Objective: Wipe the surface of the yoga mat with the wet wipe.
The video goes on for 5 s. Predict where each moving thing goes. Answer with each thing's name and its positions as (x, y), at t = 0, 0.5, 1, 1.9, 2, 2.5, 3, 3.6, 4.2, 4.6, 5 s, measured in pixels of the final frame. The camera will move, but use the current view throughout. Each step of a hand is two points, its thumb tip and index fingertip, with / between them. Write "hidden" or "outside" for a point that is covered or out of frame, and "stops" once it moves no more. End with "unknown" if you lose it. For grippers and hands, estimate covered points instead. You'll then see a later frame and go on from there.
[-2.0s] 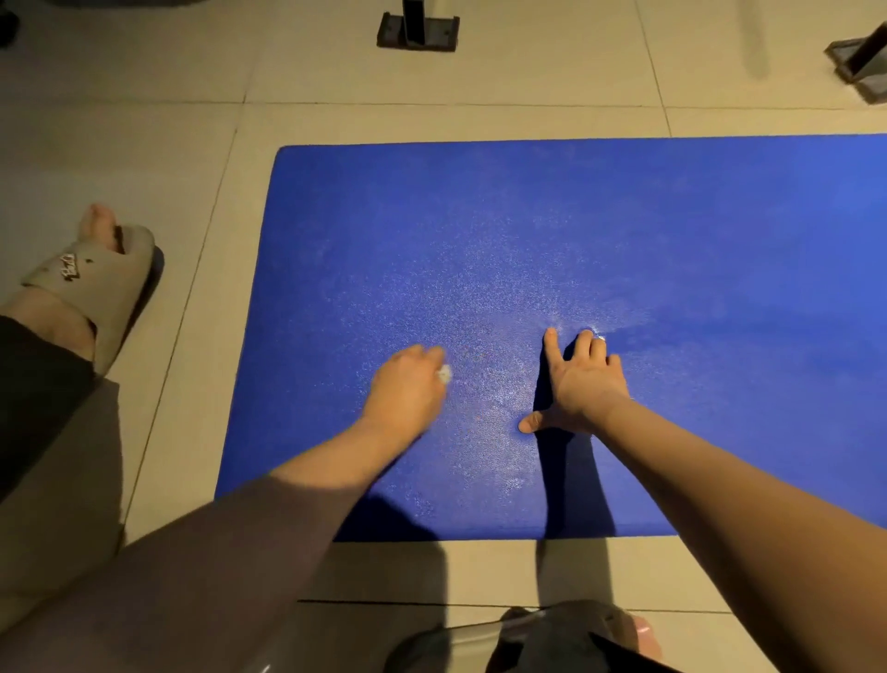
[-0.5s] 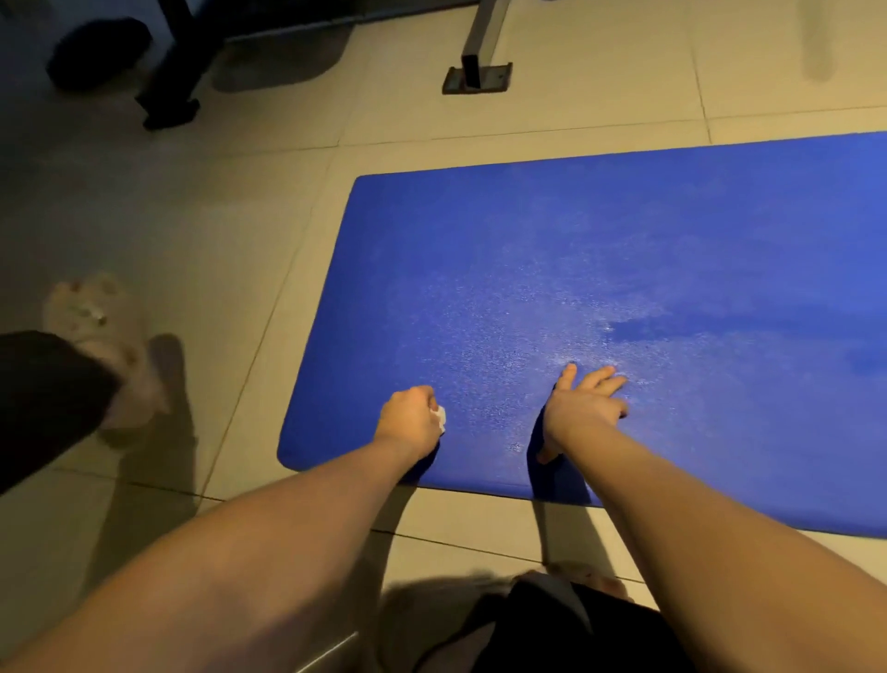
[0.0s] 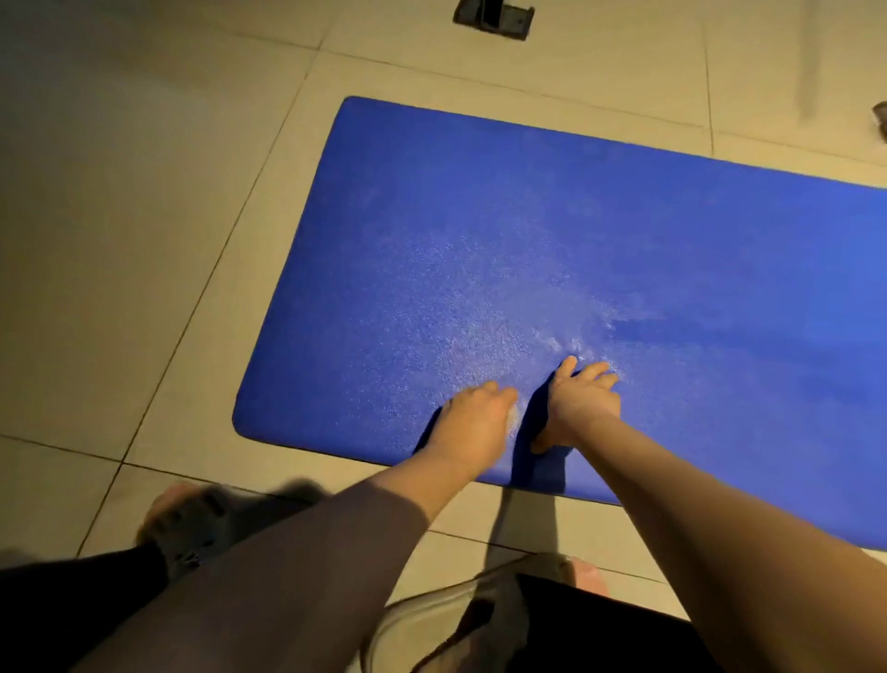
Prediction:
crumpled white wet wipe: (511, 413) (468, 393) (381, 407) (447, 435) (376, 425) (453, 456) (477, 477) (616, 490) (596, 450) (496, 449) (648, 447)
left hand: (494, 408)/(497, 406) (456, 407)/(458, 407) (374, 401)/(371, 401) (434, 438)/(433, 444) (372, 424)/(367, 426) (445, 455)/(444, 460) (479, 480)/(478, 483) (608, 492)/(609, 494) (588, 457)/(589, 454) (488, 444)/(478, 452) (636, 454)/(636, 458)
right hand: (529, 451)/(579, 355) (528, 451)/(577, 356) (528, 475)/(543, 435) (567, 478)/(623, 388) (567, 479)/(623, 389) (568, 480)/(622, 388) (568, 480)/(622, 388) (658, 487)/(689, 376) stops

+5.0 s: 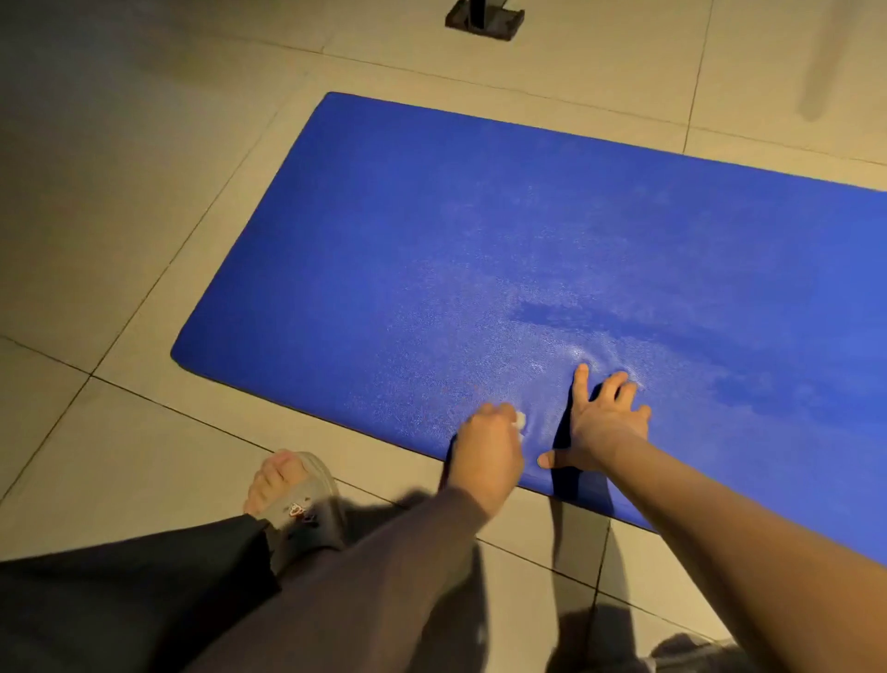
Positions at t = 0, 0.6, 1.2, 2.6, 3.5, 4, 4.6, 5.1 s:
crumpled white wet wipe: (518, 420) (488, 388) (469, 368) (540, 352) (422, 260) (535, 322) (534, 291) (490, 280)
left hand: (503, 424)/(508, 430) (476, 396)/(478, 394) (460, 368)/(462, 363) (528, 357)/(527, 362) (416, 256)/(410, 263) (528, 320)/(523, 320) (521, 296)/(522, 309) (480, 285)/(481, 294)
right hand: (534, 461)/(588, 363) (532, 459)/(588, 359) (558, 425)/(614, 332) (557, 425)/(612, 327) (551, 422)/(611, 322) (554, 425)/(610, 321) (555, 422)/(609, 322) (655, 410)/(750, 348)

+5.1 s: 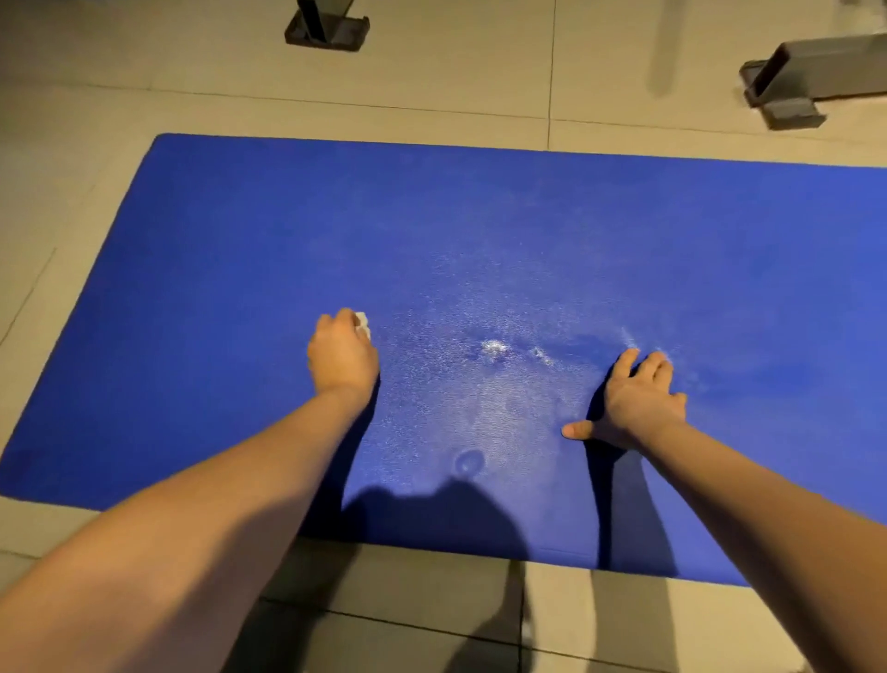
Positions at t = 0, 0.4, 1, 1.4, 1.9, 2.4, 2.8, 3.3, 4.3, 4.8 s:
crumpled white wet wipe: (363, 325) (535, 351) (567, 357) (425, 374) (453, 379) (557, 416) (417, 408) (547, 452) (394, 460) (516, 494)
left hand: (353, 332)/(357, 342) (527, 355)/(525, 353) (559, 362)/(558, 373) (412, 378)/(408, 387) (444, 387)/(438, 384) (543, 425)/(546, 420) (411, 411)/(405, 410) (532, 462)/(533, 457) (385, 472)/(384, 473) (509, 510)/(515, 499)

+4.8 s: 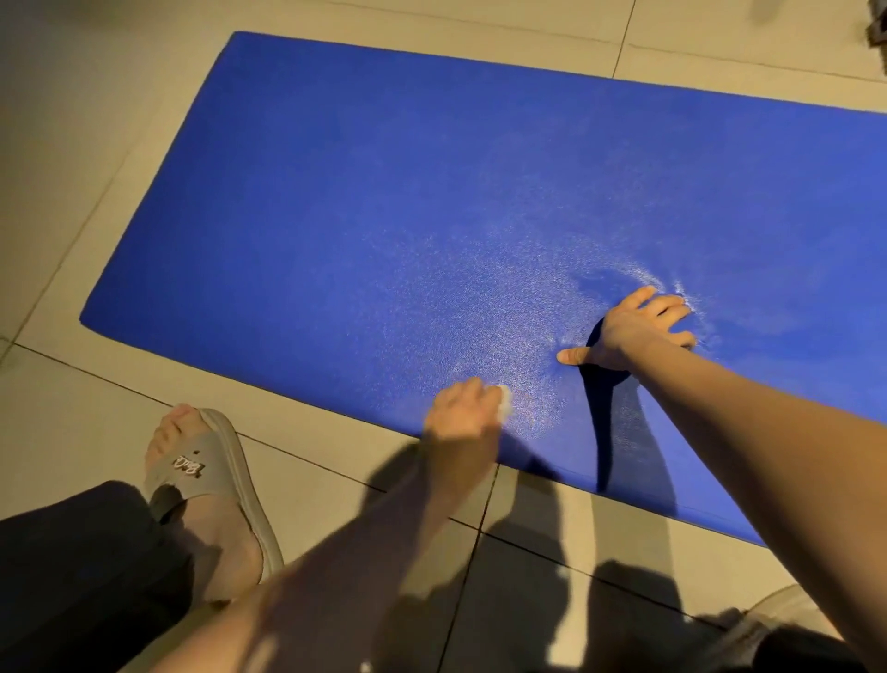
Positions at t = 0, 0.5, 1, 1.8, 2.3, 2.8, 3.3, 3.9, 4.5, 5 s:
crumpled white wet wipe: (502, 402) (514, 415) (365, 389) (477, 451) (489, 433) (507, 445) (545, 458) (570, 465) (546, 447) (533, 442)
left hand: (492, 414)/(500, 406) (502, 426)/(507, 425) (359, 395)/(356, 393) (472, 460)/(471, 460) (482, 440)/(478, 432) (499, 452)/(498, 445) (532, 463)/(535, 454) (557, 467)/(561, 464) (537, 452)/(536, 447) (527, 449)/(528, 452)
right hand: (547, 361)/(653, 291) (556, 381)/(626, 319) (582, 467)/(618, 444) (578, 494)/(609, 431) (584, 490)/(635, 430) (582, 483)/(660, 398) (579, 483)/(658, 399) (581, 483)/(658, 398) (693, 507)/(769, 415) (696, 506)/(772, 417)

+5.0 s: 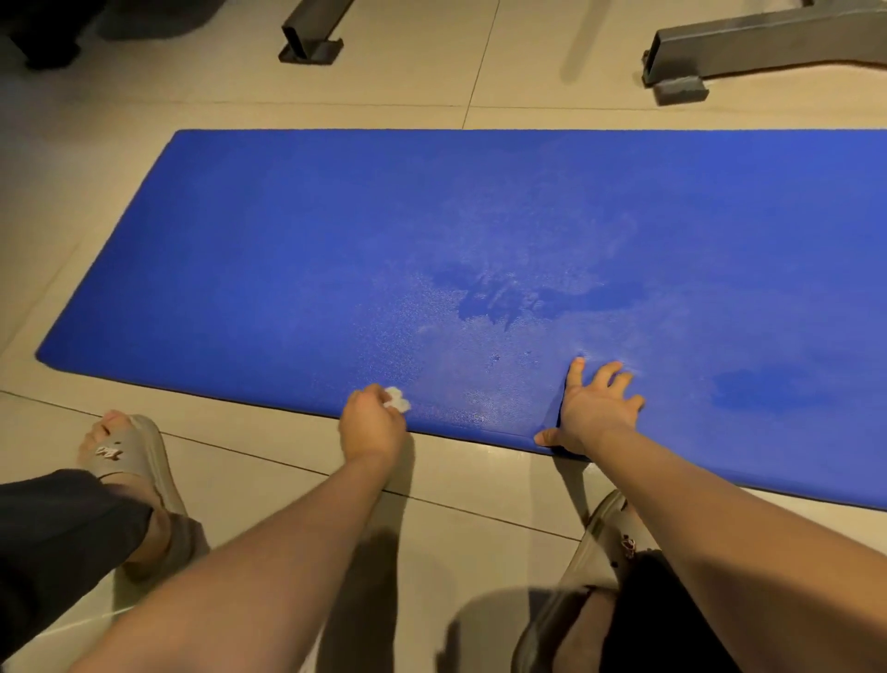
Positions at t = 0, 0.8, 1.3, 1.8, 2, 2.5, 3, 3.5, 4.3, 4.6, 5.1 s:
crumpled white wet wipe: (396, 400) (481, 408) (513, 399) (416, 355) (502, 366) (424, 343) (424, 325) (519, 335) (463, 297) (472, 285) (421, 270)
left hand: (392, 406)/(393, 408) (462, 411)/(468, 406) (495, 402)/(499, 407) (404, 364)/(410, 363) (492, 375)/(497, 366) (417, 346)/(414, 347) (417, 330)/(409, 332) (503, 340)/(506, 339) (458, 293)/(448, 306) (466, 290)/(463, 294) (415, 266)/(404, 270)
right hand: (534, 436)/(585, 356) (533, 440)/(581, 358) (535, 436)/(584, 356) (558, 400)/(598, 318) stops

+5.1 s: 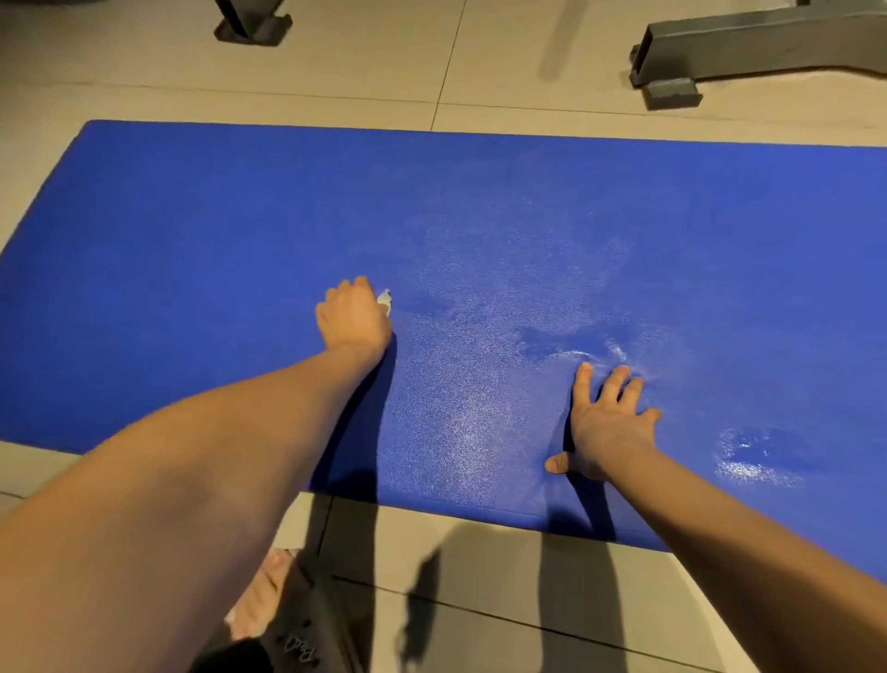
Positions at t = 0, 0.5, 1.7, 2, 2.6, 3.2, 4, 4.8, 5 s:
crumpled white wet wipe: (384, 301) (475, 316) (525, 296) (425, 282) (447, 314) (548, 287) (559, 316) (590, 345) (626, 367)
left hand: (377, 298)/(365, 302) (466, 316)/(458, 322) (511, 308)/(507, 313) (417, 276)/(407, 292) (440, 322)/(434, 328) (544, 290)/(546, 304) (544, 325)/(558, 333) (586, 347)/(580, 346) (606, 377)/(612, 372)
right hand: (541, 465)/(590, 362) (540, 466)/(590, 358) (539, 465)/(590, 354) (538, 466)/(590, 355) (540, 467)/(591, 354) (660, 425)/(718, 321) stops

